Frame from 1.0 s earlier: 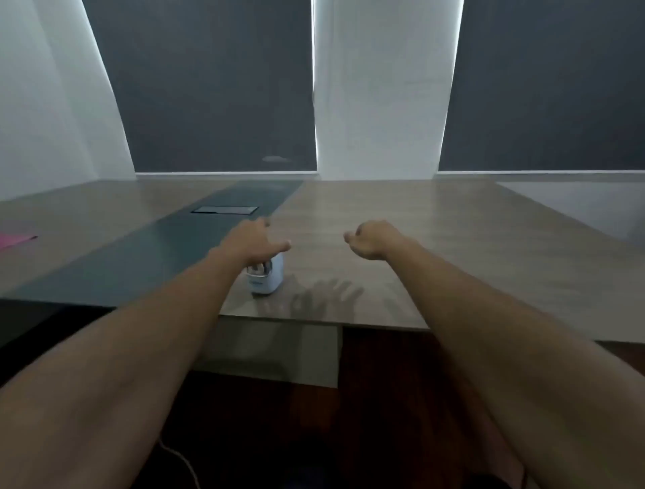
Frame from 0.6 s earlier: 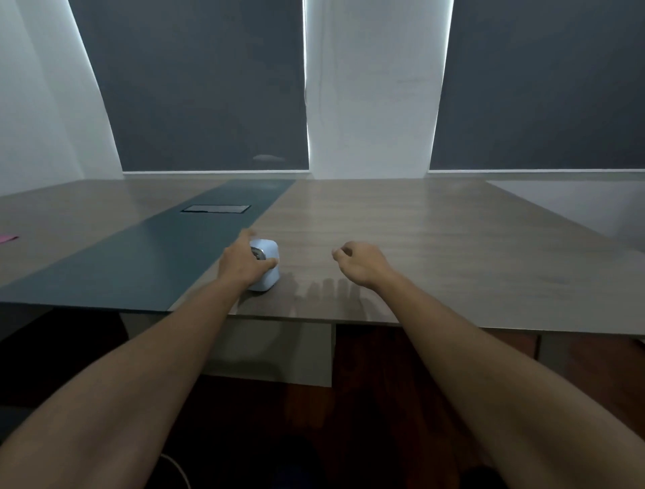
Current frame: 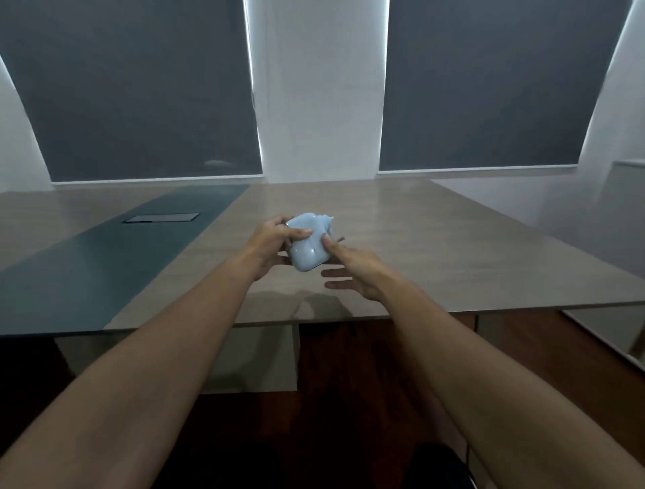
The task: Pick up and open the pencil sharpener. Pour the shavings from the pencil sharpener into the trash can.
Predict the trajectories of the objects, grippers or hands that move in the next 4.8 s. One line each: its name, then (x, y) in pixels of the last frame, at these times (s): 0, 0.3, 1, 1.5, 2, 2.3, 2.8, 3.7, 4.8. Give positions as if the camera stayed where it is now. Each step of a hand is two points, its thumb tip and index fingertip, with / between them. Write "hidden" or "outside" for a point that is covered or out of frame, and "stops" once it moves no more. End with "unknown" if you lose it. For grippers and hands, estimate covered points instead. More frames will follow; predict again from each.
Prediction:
light blue pencil sharpener: (309, 241) (343, 243) (355, 253) (348, 247) (348, 243) (341, 256) (342, 268) stops
translucent shavings tray: hidden hidden hidden hidden hidden (392, 254) (419, 260) (620, 444) outside
left hand: (312, 235)/(306, 225) (347, 238)/(342, 226) (358, 233)/(350, 238) (351, 227)/(341, 234) (351, 231)/(341, 232) (348, 249)/(337, 234) (372, 247)/(343, 226) (598, 363)/(591, 347) outside
right hand: (321, 237)/(319, 255) (358, 243)/(351, 255) (371, 240)/(363, 272) (362, 238)/(359, 265) (368, 239)/(363, 252) (402, 242)/(405, 250) (436, 254)/(434, 252) outside/(643, 443) outside

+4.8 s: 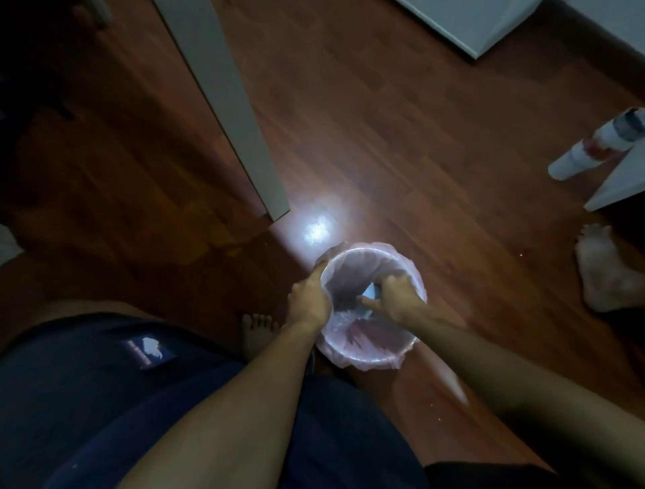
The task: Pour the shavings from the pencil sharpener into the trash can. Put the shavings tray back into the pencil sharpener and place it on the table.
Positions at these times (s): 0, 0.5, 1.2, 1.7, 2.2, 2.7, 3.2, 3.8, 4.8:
translucent shavings tray: (369, 299) (359, 299) (370, 297) (372, 207) hidden hidden hidden hidden hidden
left hand: (317, 292)/(325, 257) (316, 293)/(322, 255) (329, 290)/(322, 268) (322, 191)/(307, 194) unknown
right hand: (359, 295)/(373, 286) (357, 285)/(374, 289) (365, 268)/(387, 281) (358, 152)/(391, 199) unknown

